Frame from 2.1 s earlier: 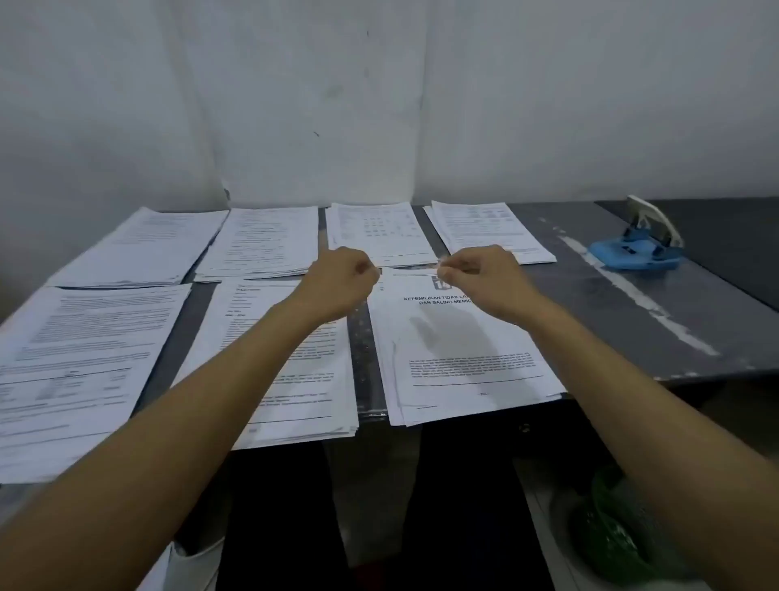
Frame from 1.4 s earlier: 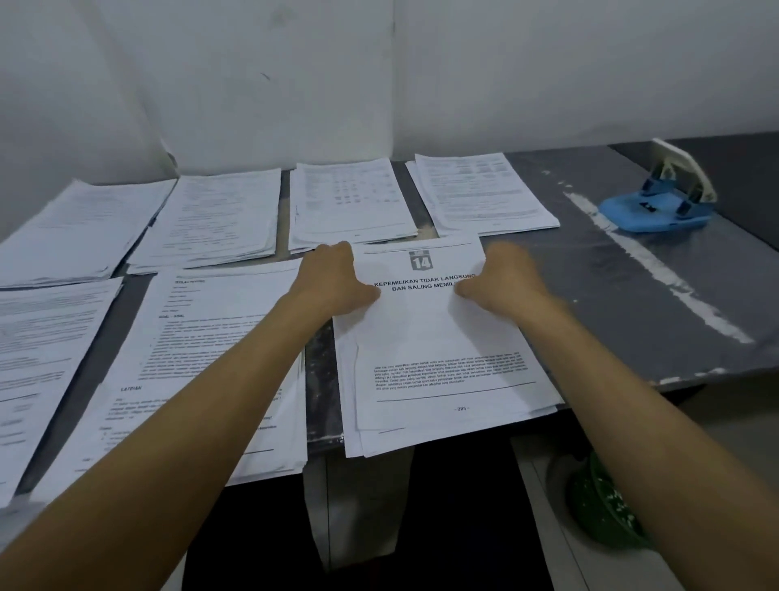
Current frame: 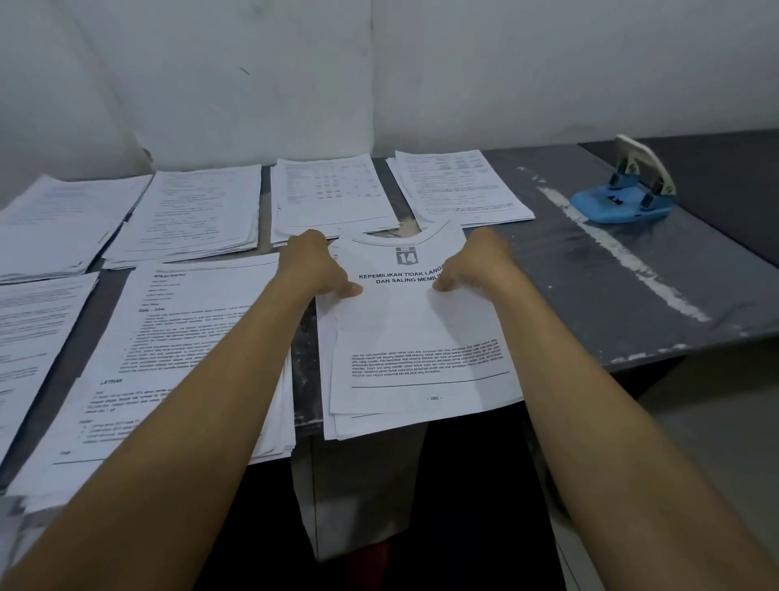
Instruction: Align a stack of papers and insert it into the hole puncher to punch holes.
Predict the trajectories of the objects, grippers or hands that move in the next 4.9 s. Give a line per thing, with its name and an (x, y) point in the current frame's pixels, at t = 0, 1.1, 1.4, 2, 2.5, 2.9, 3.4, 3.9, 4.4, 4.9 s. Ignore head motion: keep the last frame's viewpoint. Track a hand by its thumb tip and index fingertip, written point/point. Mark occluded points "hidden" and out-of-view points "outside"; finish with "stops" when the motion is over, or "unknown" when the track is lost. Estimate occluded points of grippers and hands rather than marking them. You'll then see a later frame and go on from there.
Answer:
paper stack with chapter 14 title page: (414, 327) (439, 135) (423, 171) (423, 148) (420, 160) (425, 178) (420, 178) (418, 178) (460, 156) (529, 173)
left hand: (364, 288)/(326, 261) (345, 91)/(321, 72) (361, 112)/(353, 98) (358, 123)/(354, 111) (357, 145)/(357, 138) (382, 155)/(369, 134) (380, 159)/(370, 141) (381, 157)/(371, 140) (417, 117)/(407, 111) (490, 142)/(484, 138)
right hand: (434, 286)/(461, 261) (483, 139)/(505, 102) (478, 145)/(483, 127) (490, 148)/(479, 144) (485, 173)/(474, 164) (502, 181)/(501, 172) (494, 179)/(495, 162) (483, 185)/(479, 161) (527, 129)/(526, 120) (595, 134)/(592, 145)

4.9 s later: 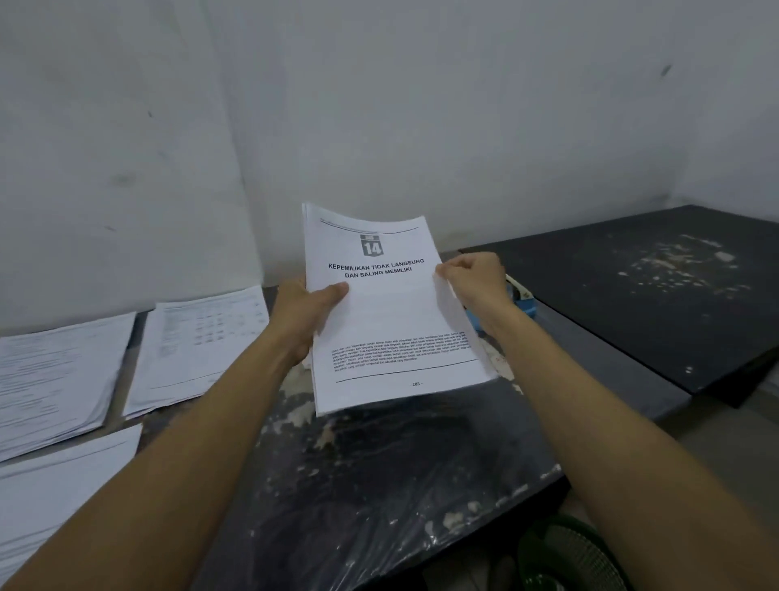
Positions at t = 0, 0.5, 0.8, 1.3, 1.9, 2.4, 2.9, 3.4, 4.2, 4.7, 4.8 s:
paper stack with chapter 14 title page: (387, 311) (430, 320) (444, 319) (461, 325) (465, 328) (464, 326) (460, 330) (459, 330) (464, 331) (461, 328) (457, 326)
blue hole puncher: (520, 301) (520, 301) (506, 294) (508, 291) (507, 292) (509, 298) (500, 298) (495, 298) (509, 296) stops
left hand: (346, 287)/(343, 281) (401, 298)/(397, 293) (415, 302)/(413, 295) (430, 305)/(428, 299) (433, 310)/(431, 304) (435, 309)/(434, 302) (434, 315)/(436, 307) (434, 313)/(433, 308) (436, 314)/(434, 308) (431, 308)/(427, 304) (429, 306)/(425, 300)
right hand: (440, 268)/(439, 278) (495, 245)/(488, 248) (484, 254)/(472, 261) (484, 259)/(481, 268) (481, 259)/(480, 268) (481, 265)/(476, 279) (482, 270)/(476, 278) (479, 272)/(473, 275) (467, 249)/(465, 265) (465, 254)/(470, 251) (465, 254)/(471, 250)

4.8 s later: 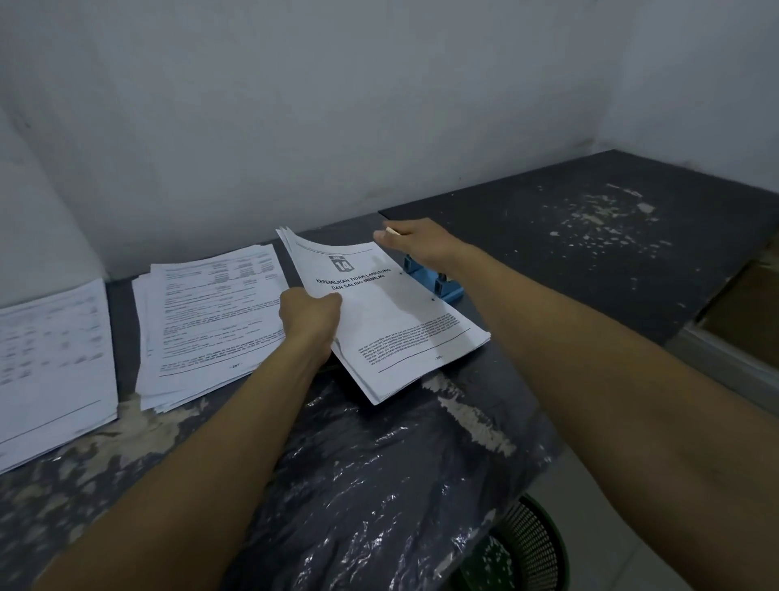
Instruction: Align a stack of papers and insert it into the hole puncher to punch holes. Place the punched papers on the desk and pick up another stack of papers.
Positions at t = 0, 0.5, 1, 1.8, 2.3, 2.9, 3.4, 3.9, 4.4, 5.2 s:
paper stack with chapter 14 title page: (376, 313) (339, 300) (195, 302) (107, 485) outside (102, 576) stops
paper stack with dense text and figures: (214, 322) (214, 322) (214, 322) (214, 322) (214, 322) (214, 322) (201, 325) (218, 311) (209, 285) (190, 247)
left hand: (333, 300)/(328, 292) (294, 279)/(291, 269) (78, 292)/(81, 272) outside outside (38, 458)/outside (165, 335)/(144, 334) (185, 348)/(162, 326) (185, 324)/(150, 305) (100, 201)/(81, 195)
right hand: (375, 231)/(385, 221) (384, 215)/(390, 219) (257, 290)/(261, 270) (176, 465)/(183, 450) outside/(170, 569) (187, 424)/(218, 410) (258, 321)/(268, 317) (256, 330)/(283, 303) (258, 295)/(256, 281) (251, 242)/(251, 214)

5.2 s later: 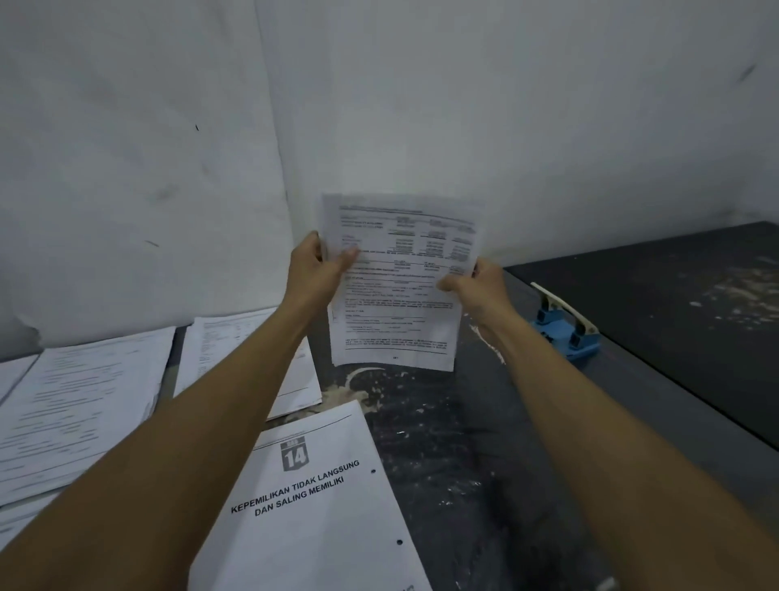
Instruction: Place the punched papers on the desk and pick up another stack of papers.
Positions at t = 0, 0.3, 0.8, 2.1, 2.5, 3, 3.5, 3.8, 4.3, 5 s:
paper stack with dense text and figures: (397, 283) (397, 269) (393, 270) (393, 280) (394, 255) (397, 284) (392, 285) (395, 242) (388, 267) (396, 262)
left hand: (355, 248)/(340, 243) (352, 233)/(343, 223) (351, 231)/(339, 221) (361, 247)/(353, 235) (361, 229)/(355, 218) (366, 246)/(363, 242) (360, 246)/(359, 243) (350, 214)/(346, 210) (354, 252)/(349, 245) (363, 241)/(358, 236)
right hand: (437, 283)/(439, 263) (439, 261)/(437, 247) (434, 255)/(442, 242) (442, 275)/(437, 258) (443, 249)/(430, 249) (454, 224)/(482, 164) (444, 241)/(459, 174) (440, 244)/(443, 227) (437, 262)/(431, 249) (443, 264)/(440, 259)

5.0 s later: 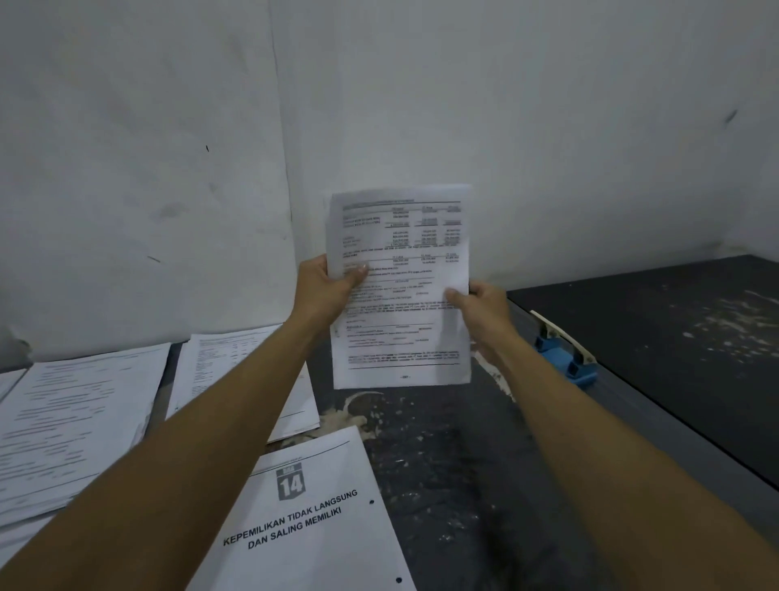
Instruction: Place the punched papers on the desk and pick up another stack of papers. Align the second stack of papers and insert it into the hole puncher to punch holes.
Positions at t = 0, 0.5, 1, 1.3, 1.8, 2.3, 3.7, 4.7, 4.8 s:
paper stack with dense text and figures: (400, 288) (443, 315) (475, 366) (492, 377) (511, 383) stops
blue hole puncher: (564, 356) (564, 356) (564, 356) (674, 368) (665, 368) (634, 368) (583, 361) (568, 358) (567, 354)
left hand: (368, 266)/(364, 260) (406, 288)/(405, 284) (444, 345)/(442, 341) (461, 359)/(459, 351) (482, 366)/(473, 357) (482, 369)/(479, 361) (484, 368)/(485, 360) (482, 371)/(478, 361) (482, 370)/(478, 362)
right hand: (446, 291)/(444, 285) (497, 292)/(499, 285) (550, 307)/(538, 303) (546, 311)/(530, 307) (544, 311)/(529, 307) (547, 320)/(537, 313) (532, 332)/(527, 319) (525, 334)/(525, 320) (526, 326)/(529, 312)

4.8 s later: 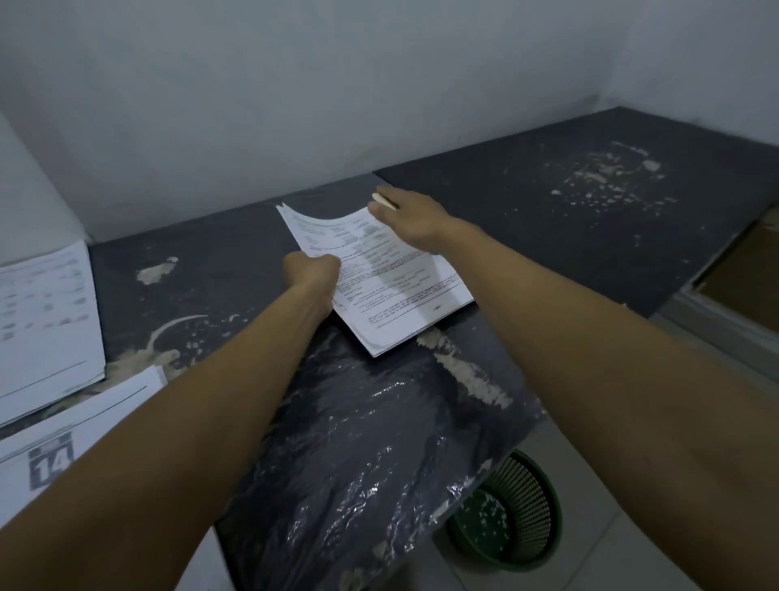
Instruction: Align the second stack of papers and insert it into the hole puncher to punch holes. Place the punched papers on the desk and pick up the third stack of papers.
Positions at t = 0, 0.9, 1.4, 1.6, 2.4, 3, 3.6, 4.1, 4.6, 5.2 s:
paper stack with dense text and figures: (379, 278) (276, 249) (205, 236) (214, 253) (190, 273) (214, 264) stops
left hand: (335, 265)/(330, 255) (220, 220)/(217, 217) (130, 208)/(126, 197) (130, 232)/(124, 218) (100, 262)/(81, 249) outside outside outside outside outside
right hand: (371, 201)/(380, 185) (320, 181)/(319, 151) (255, 206)/(260, 198) (250, 218)/(256, 209) (215, 238)/(208, 216) (56, 337)/(60, 327) (45, 365)/(41, 348) (53, 363)/(81, 330) (33, 367)/(77, 332) (40, 365)/(76, 320)

